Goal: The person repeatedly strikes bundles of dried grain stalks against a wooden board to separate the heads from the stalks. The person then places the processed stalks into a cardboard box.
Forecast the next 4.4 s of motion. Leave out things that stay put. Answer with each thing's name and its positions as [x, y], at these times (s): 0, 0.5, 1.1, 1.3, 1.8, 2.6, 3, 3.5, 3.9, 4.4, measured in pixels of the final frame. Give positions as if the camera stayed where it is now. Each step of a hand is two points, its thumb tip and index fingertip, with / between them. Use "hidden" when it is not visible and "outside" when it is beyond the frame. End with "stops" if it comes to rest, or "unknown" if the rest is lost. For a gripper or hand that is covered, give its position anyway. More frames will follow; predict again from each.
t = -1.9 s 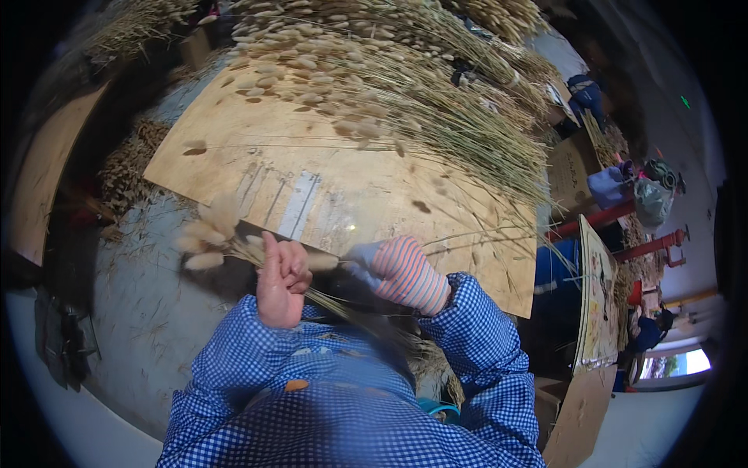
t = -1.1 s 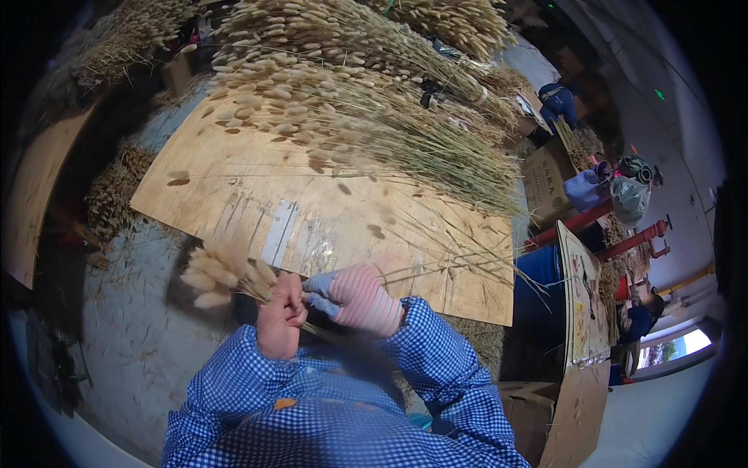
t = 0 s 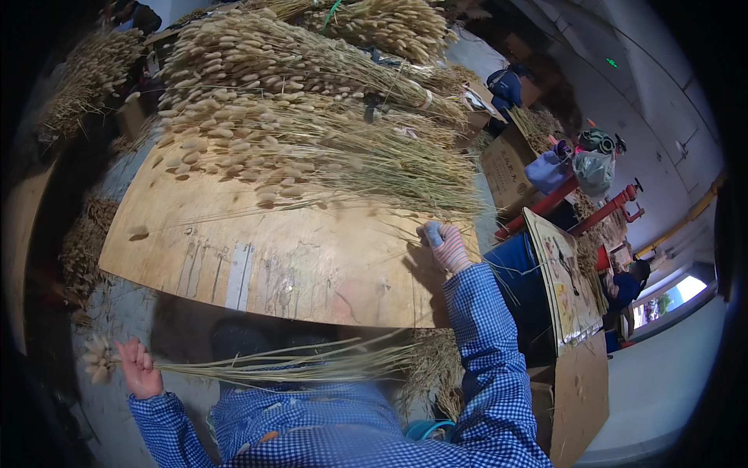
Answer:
bunch of dried bunny-tail grass: [131, 363] [206, 319] [226, 307] [233, 300] [204, 331] [144, 322] [165, 314] [192, 312] [218, 309] [220, 320]
left hand: [116, 341]/[128, 354] [206, 295]/[226, 324] [249, 290]/[258, 307] [266, 292]/[275, 294] [203, 302]/[225, 338] [140, 298]/[158, 325] [162, 289]/[180, 316] [199, 289]/[224, 322] [249, 291]/[263, 282] [240, 302]/[268, 288]
right hand: [425, 224]/[421, 234] [385, 233]/[386, 227] [337, 266]/[335, 258] [301, 307]/[293, 297] [373, 290]/[375, 287] [398, 215]/[404, 204] [357, 206]/[362, 200] [346, 203]/[346, 195] [276, 308]/[271, 298] [366, 316]/[362, 308]

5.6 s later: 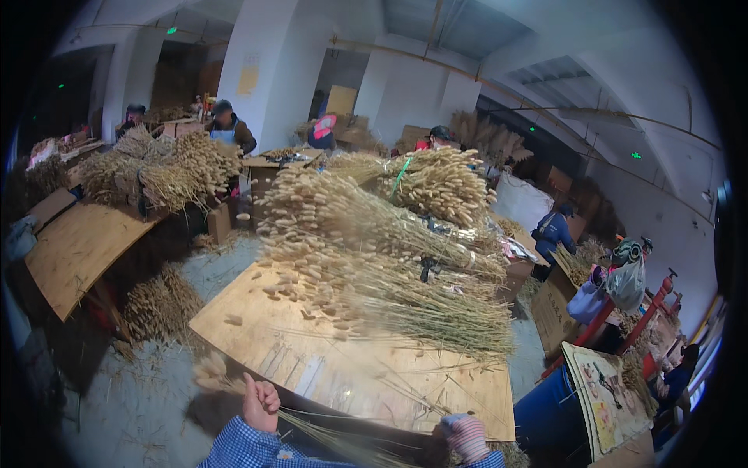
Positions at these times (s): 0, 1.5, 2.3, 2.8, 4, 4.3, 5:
bunch of dried bunny-tail grass: [237, 388] [268, 386] [262, 389] [244, 391] [260, 393] stops
left hand: [243, 371]/[257, 396] [290, 376]/[303, 390] [273, 375]/[283, 405] [248, 373]/[263, 401] [269, 379]/[281, 406] stops
right hand: [442, 429]/[445, 424] [368, 355]/[368, 354] [394, 422]/[393, 417] [458, 430]/[459, 427] [365, 369]/[373, 363] [386, 352]/[387, 351] [364, 358]/[369, 356]

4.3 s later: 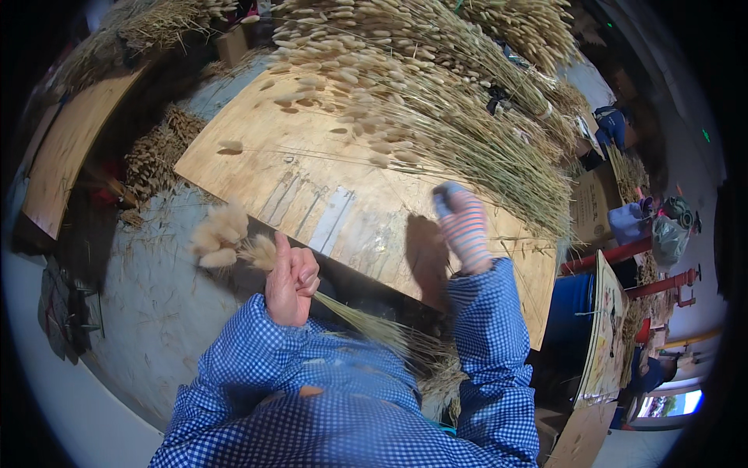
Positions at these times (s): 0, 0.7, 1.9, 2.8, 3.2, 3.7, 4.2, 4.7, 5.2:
bunch of dried bunny-tail grass: [259, 255] [259, 256] [249, 256] [279, 246] [298, 276] [263, 255] [257, 255] [262, 263] [265, 263]
left hand: [273, 233]/[291, 273] [271, 232]/[291, 273] [260, 228]/[281, 274] [300, 216]/[324, 270] [325, 253]/[384, 301] [277, 229]/[307, 277] [272, 228]/[301, 269] [274, 234]/[303, 279] [277, 237]/[310, 282]
right hand: [438, 196]/[439, 195] [406, 198]/[413, 195] [401, 306]/[393, 304] [347, 308]/[357, 283] [364, 328]/[367, 347] [474, 212]/[481, 194] [546, 188]/[549, 181] [511, 217]/[510, 207] [464, 265]/[466, 258]

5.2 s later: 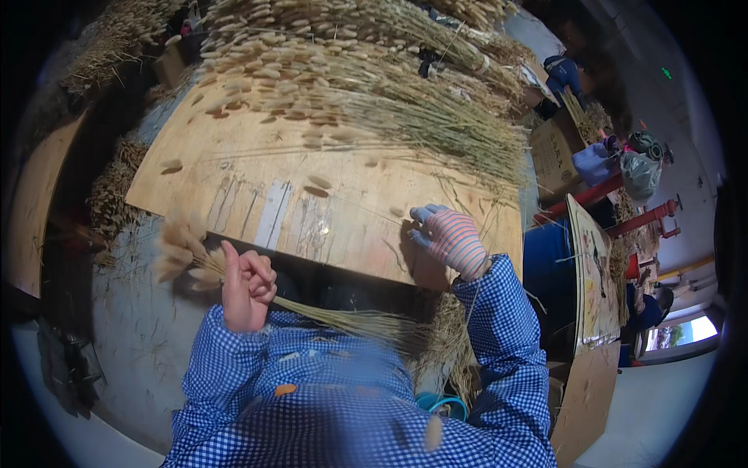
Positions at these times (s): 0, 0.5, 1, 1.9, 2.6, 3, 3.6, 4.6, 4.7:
bunch of dried bunny-tail grass: [214, 269] [219, 266] [219, 268] [225, 279] [206, 273] [211, 265] [253, 246] [183, 267] [184, 261]
single bunny-tail grass stalk: [465, 328] [417, 369] [430, 333] [310, 281] [329, 291] hidden hidden hidden hidden
single bunny-tail grass stalk: [392, 220] [392, 220] [392, 220] [392, 220] [392, 220] [392, 220] [367, 273] [376, 290] [377, 295]
left hand: [221, 241]/[258, 278] [228, 240]/[263, 275] [231, 241]/[268, 279] [258, 259]/[282, 292] [207, 243]/[240, 280] [221, 237]/[244, 274] [291, 232]/[304, 243] [190, 235]/[215, 265] [190, 235]/[217, 263]
right hand: [417, 232]/[419, 225] [429, 368]/[364, 329] [480, 323]/[459, 329] [312, 274]/[299, 269] [490, 311]/[482, 309] [436, 278]/[443, 259] [348, 265]/[341, 251] [490, 214]/[490, 217] [466, 185]/[468, 184]

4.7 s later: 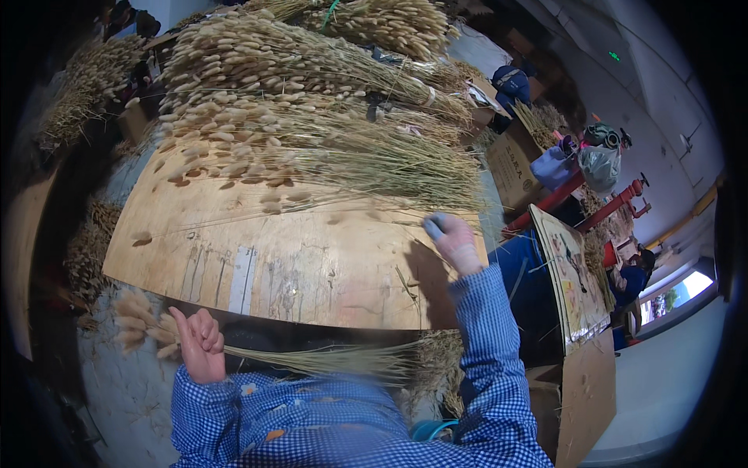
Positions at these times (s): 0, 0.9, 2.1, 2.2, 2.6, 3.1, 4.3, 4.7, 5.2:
bunch of dried bunny-tail grass: [166, 332] [166, 335] [173, 335] [166, 332] [193, 335] [191, 337] [215, 336] [212, 325] [208, 326]
left hand: [168, 306]/[197, 332] [168, 304]/[190, 330] [157, 286]/[177, 312] [147, 285]/[169, 310] [176, 280]/[193, 314] [171, 287]/[192, 314] [247, 318]/[259, 334] [256, 321]/[263, 317] [232, 304]/[247, 335]
right hand: [424, 223]/[426, 221] [486, 289]/[490, 278] [419, 379]/[424, 382] [421, 379]/[418, 377] [406, 376]/[404, 376] [395, 378]/[396, 377] [329, 341]/[322, 333] [314, 343]/[308, 333] [318, 334]/[312, 323]

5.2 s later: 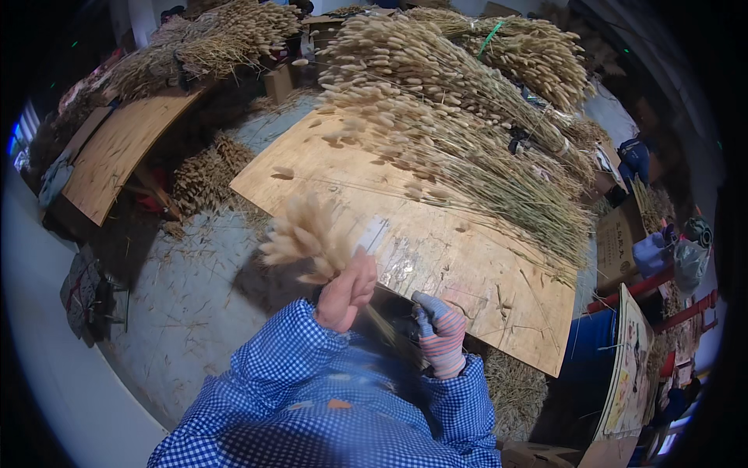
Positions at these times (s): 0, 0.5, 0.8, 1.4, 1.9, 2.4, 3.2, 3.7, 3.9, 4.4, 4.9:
bunch of dried bunny-tail grass: [330, 260] [351, 245] [402, 236] [404, 230] [403, 218] [406, 249] [385, 260] [383, 262] [360, 254] [348, 273] [319, 269]
left hand: [361, 250]/[361, 282] [380, 232]/[381, 273] [427, 235]/[441, 243] [435, 245]/[439, 228] [431, 201]/[427, 247] [440, 247]/[452, 283] [420, 277]/[428, 285] [401, 267]/[414, 284] [381, 244]/[387, 283] [375, 260]/[382, 308] [338, 249]/[351, 293]
right hand: [418, 310]/[417, 299] [471, 347]/[477, 336] [442, 271]/[454, 244] [427, 234]/[436, 228] [412, 288]/[423, 267] [440, 318]/[433, 335] [414, 252]/[409, 239] [406, 255]/[403, 242] [398, 299]/[399, 282] [386, 336]/[382, 335] [500, 247]/[507, 224]

